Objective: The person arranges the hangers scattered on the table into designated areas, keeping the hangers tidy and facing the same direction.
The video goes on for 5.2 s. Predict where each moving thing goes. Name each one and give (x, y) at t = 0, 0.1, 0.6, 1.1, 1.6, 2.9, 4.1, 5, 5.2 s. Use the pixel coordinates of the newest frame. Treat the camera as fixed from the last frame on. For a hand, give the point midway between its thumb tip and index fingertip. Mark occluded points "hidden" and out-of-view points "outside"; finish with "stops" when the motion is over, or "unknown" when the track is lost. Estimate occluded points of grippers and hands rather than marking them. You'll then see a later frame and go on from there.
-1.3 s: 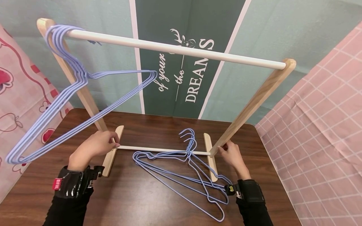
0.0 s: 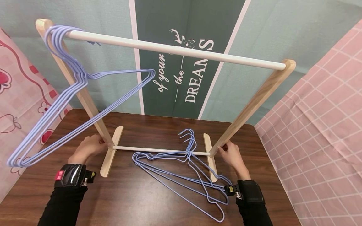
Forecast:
right hand: (224, 147) (224, 147) (223, 147) (223, 157) (215, 160) (197, 169) (198, 170) (201, 168) (201, 170)

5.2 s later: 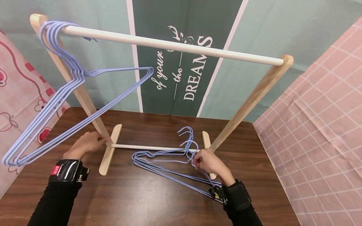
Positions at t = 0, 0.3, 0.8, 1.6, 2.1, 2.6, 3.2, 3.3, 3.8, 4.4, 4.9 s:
light blue wire hanger: (184, 173) (185, 174) (186, 176) (190, 166) (199, 151) (214, 139) (231, 126) (233, 124) (244, 115) (251, 106) (248, 110)
right hand: (200, 168) (201, 171) (201, 173) (208, 165) (217, 149) (232, 137) (251, 125) (254, 123) (266, 113) (271, 103) (268, 108)

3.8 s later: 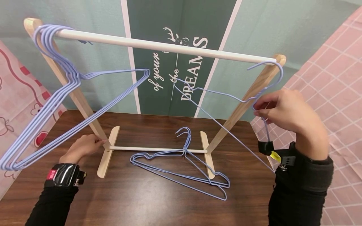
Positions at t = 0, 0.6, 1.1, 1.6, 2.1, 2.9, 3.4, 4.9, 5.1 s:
light blue wire hanger: (240, 114) (247, 105) (244, 109) (243, 110) (242, 111) (243, 112) (240, 116) (240, 112) (240, 112)
right hand: (262, 111) (266, 102) (263, 106) (261, 106) (261, 107) (264, 108) (258, 112) (249, 121) (245, 122)

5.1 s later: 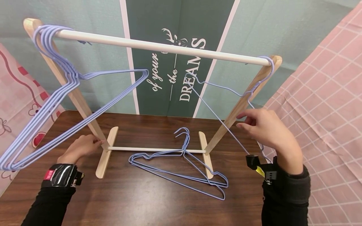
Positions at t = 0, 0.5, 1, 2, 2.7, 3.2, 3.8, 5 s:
right hand: (242, 122) (237, 126) (234, 128) (224, 136) (214, 144) (213, 149) (210, 154) (192, 158)

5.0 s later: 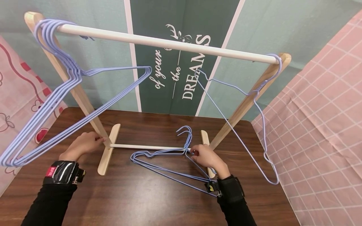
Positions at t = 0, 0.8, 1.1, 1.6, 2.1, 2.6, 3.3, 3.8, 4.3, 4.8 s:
light blue wire hanger: (183, 167) (183, 167) (183, 167) (182, 167) (182, 169) (182, 169) (182, 169) (181, 169) (180, 169) (183, 159)

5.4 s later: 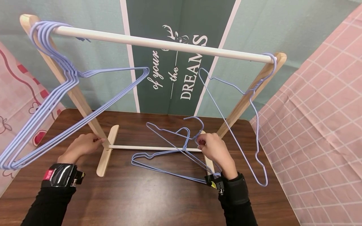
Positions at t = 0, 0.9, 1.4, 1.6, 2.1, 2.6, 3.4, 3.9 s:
light blue wire hanger: (187, 147) (202, 133) (213, 124) (218, 120) (231, 109) (235, 107) (232, 111) (234, 111)
right hand: (202, 147) (217, 132) (227, 123) (233, 119) (245, 109) (250, 104) stops

